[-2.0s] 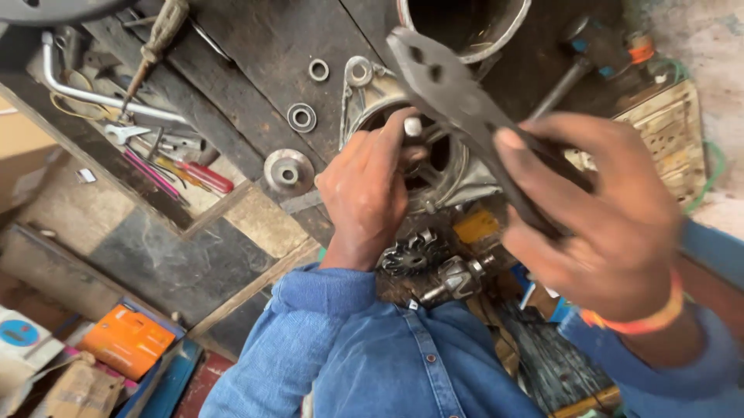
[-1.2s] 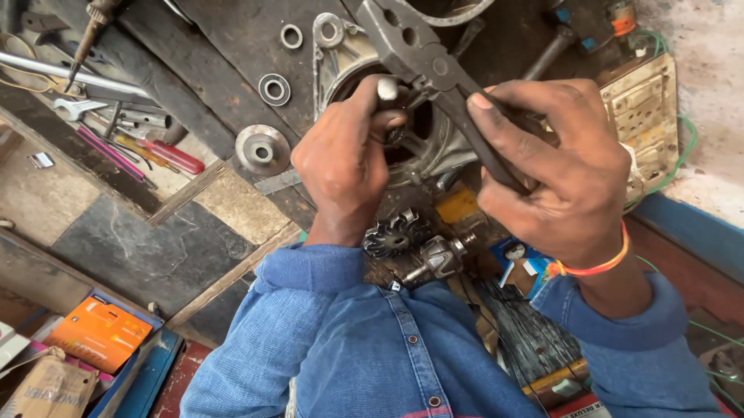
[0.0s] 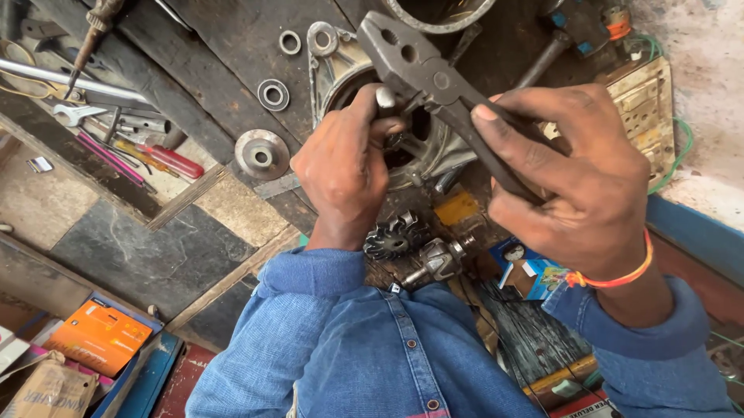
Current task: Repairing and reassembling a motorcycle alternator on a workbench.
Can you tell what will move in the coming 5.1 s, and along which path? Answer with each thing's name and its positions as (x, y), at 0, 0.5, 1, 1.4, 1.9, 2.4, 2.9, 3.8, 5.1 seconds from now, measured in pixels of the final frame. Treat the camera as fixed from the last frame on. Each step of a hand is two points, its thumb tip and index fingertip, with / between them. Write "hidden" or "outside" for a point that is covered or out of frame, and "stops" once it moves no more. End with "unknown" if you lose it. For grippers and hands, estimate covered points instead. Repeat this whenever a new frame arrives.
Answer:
large dark steel pliers: (449, 93) (444, 94) (498, 66) (653, 77) (520, 94) (482, 70) (460, 69) (526, 72) (474, 319)
thick steel punch: (386, 100) (385, 106) (378, 107) (381, 115) (417, 115) (424, 94) (410, 81) (404, 103) (176, 203)
left hand: (374, 125)/(373, 84) (375, 126)/(372, 87) (375, 127)/(383, 93) (395, 125)/(389, 98) (391, 116)/(403, 100) (403, 114)/(399, 93) (397, 110)/(401, 89) (395, 115)/(400, 95) (221, 170)/(222, 167)
right hand: (506, 176)/(482, 113) (500, 177)/(474, 114) (520, 152)/(526, 73) (610, 161)/(668, 52) (543, 187)/(550, 113) (519, 151)/(513, 84) (506, 151)/(490, 82) (547, 157)/(555, 73) (462, 378)/(482, 336)

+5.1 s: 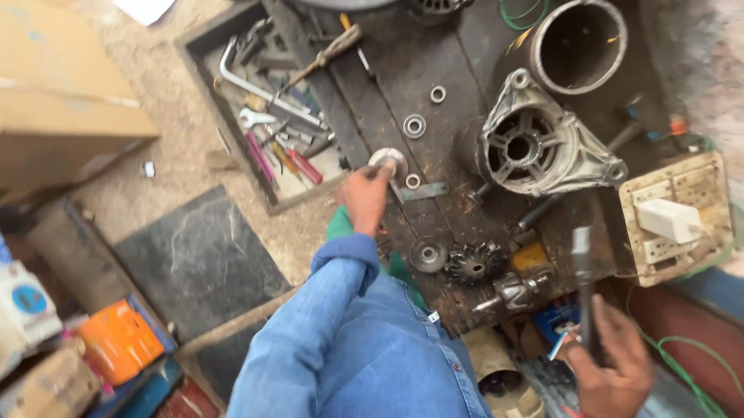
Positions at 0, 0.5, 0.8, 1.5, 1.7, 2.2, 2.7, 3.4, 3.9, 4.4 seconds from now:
large dark steel pliers: (586, 290) (423, 251) (410, 242) (381, 250) (381, 248) (370, 247) (367, 246) (381, 256) (311, 184) (304, 175)
thick steel punch: (385, 167) (290, 134) (272, 131) stops
wooden tool drawer: (270, 110) (270, 110) (270, 110) (270, 110) (270, 110) (277, 110) (268, 120) (248, 136) (245, 137) (249, 148)
left hand: (391, 164)/(379, 167) (313, 138)/(311, 139) (248, 167)/(242, 153) (287, 136)/(282, 140) (266, 118)/(261, 108) (256, 146)/(240, 147) (229, 173)/(218, 164) (206, 211)/(197, 205) (206, 214)/(200, 211) (208, 215)/(198, 211)
right hand: (572, 344)/(595, 303) (421, 298)/(432, 258) (411, 286)/(421, 247) (385, 295)/(391, 255) (383, 293)/(390, 253) (369, 292)/(380, 252) (370, 291)/(373, 250) (385, 297)/(391, 259) (313, 213)/(321, 182) (305, 184)/(316, 179)

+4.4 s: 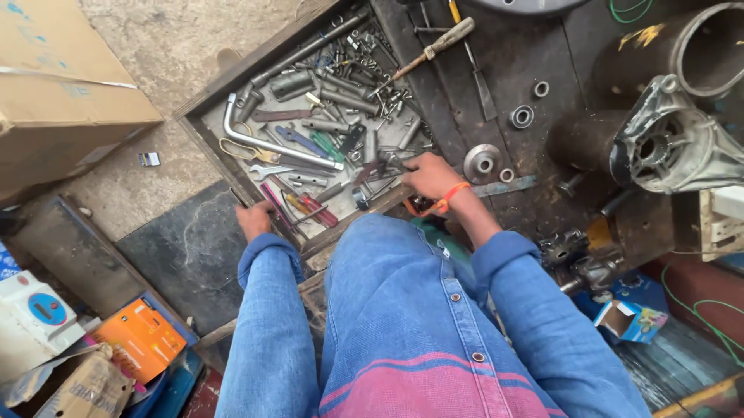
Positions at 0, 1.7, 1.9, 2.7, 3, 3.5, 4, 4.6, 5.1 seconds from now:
large dark steel pliers: (399, 166) hidden hidden (422, 184) (511, 243) (630, 252) outside outside outside
thin short steel punch: hidden hidden hidden hidden hidden hidden (734, 163) (713, 146) (710, 150)
wooden tool drawer: (312, 130) (308, 153) (316, 145) (355, 100) (370, 83) (440, 91) stops
left hand: (267, 202)/(250, 197) (282, 211)/(266, 203) unknown
right hand: (404, 176)/(407, 170) (390, 78)/(396, 51) (389, 65)/(397, 43) (433, 219)/(438, 190) (505, 273)/(513, 241) (615, 282)/(636, 246) outside outside outside

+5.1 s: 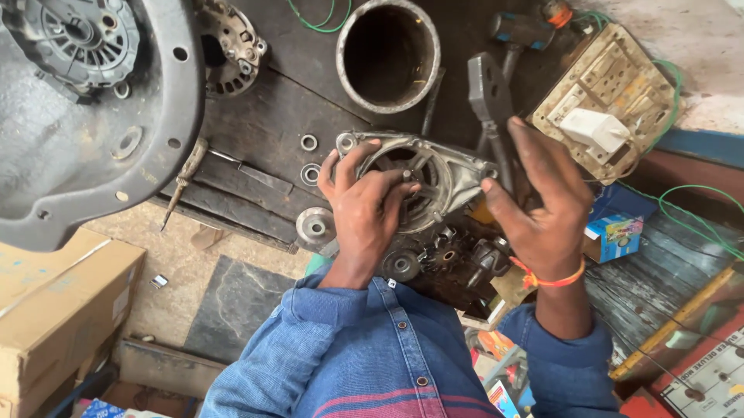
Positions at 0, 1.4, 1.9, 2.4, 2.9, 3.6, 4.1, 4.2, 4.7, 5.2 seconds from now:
large dark steel pliers: (496, 130) (447, 211) (469, 213) (447, 201) (414, 202) (459, 229) (446, 299) (438, 313) (393, 365) (359, 368)
thin short steel punch: (407, 175) (405, 184) (402, 183) (402, 183) (400, 186) (398, 190) (164, 267) (173, 256) hidden hidden
wooden tool drawer: (227, 224) (227, 224) (227, 224) (227, 224) (227, 224) (227, 224) (227, 224) (227, 224) (200, 204) (182, 234)
left hand: (412, 183)/(401, 173) (403, 193)/(396, 186) (408, 191)/(397, 182) (405, 190)/(394, 182) (407, 195)/(398, 186) (402, 202)/(392, 193) (176, 252)/(170, 251) (185, 236)/(180, 238) (233, 203)/(182, 211) (194, 227)/(165, 213)
right hand: (488, 181)/(516, 123) (463, 270)/(452, 202) (478, 264)/(480, 204) (468, 258)/(458, 196) (460, 248)/(455, 190) (469, 284)/(476, 220) (436, 343)/(454, 294) (427, 354)/(447, 308) (386, 397)/(403, 361) (362, 400)/(366, 365)

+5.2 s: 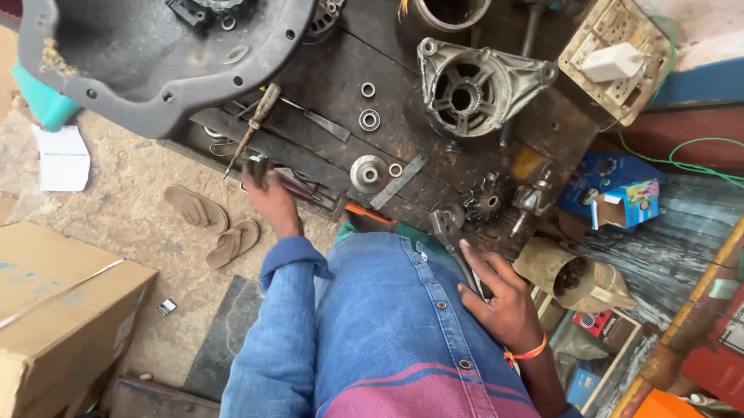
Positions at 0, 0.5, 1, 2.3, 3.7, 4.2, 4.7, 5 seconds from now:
large dark steel pliers: (457, 250) (462, 249) (474, 237) (521, 223) (615, 109) outside outside outside
cream-handled screwdriver: (253, 125) (253, 125) (268, 109) outside outside outside outside outside
left hand: (272, 174)/(247, 162) (248, 99)/(242, 93) (250, 91)/(244, 81) outside outside outside outside outside
right hand: (461, 288)/(466, 240) (464, 288)/(468, 241) (477, 277)/(482, 231) (526, 255)/(527, 209) (629, 141)/(626, 95) outside outside outside

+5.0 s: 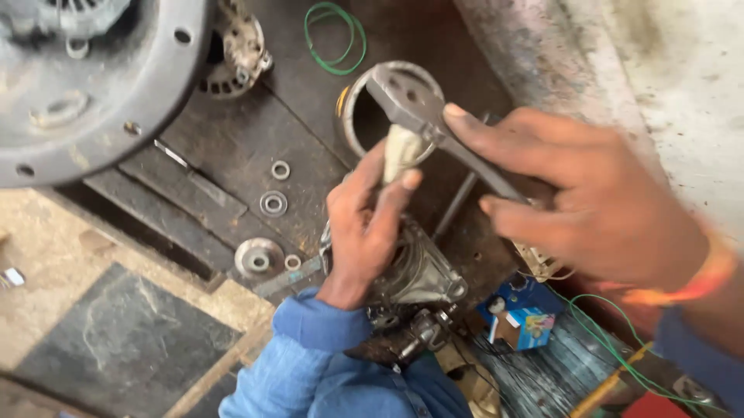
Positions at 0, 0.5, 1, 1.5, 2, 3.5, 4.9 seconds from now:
large dark steel pliers: (442, 134) (528, 130) (509, 138) (495, 144) (490, 144) (497, 134) hidden
cream-handled screwdriver: (399, 163) (385, 151) (370, 145) (356, 148) (363, 144) (372, 150) (362, 151)
left hand: (415, 173)/(401, 133) (406, 163)/(393, 125) (392, 157)/(378, 127) (380, 158)/(365, 136) (387, 153)/(366, 130) (392, 155)/(367, 125) (382, 156)/(357, 133)
right hand: (533, 194)/(518, 129) (545, 208)/(549, 117) (525, 209)/(522, 130) (517, 211)/(506, 138) (518, 206)/(504, 131) (538, 212)/(512, 122) (496, 203)/(428, 121)

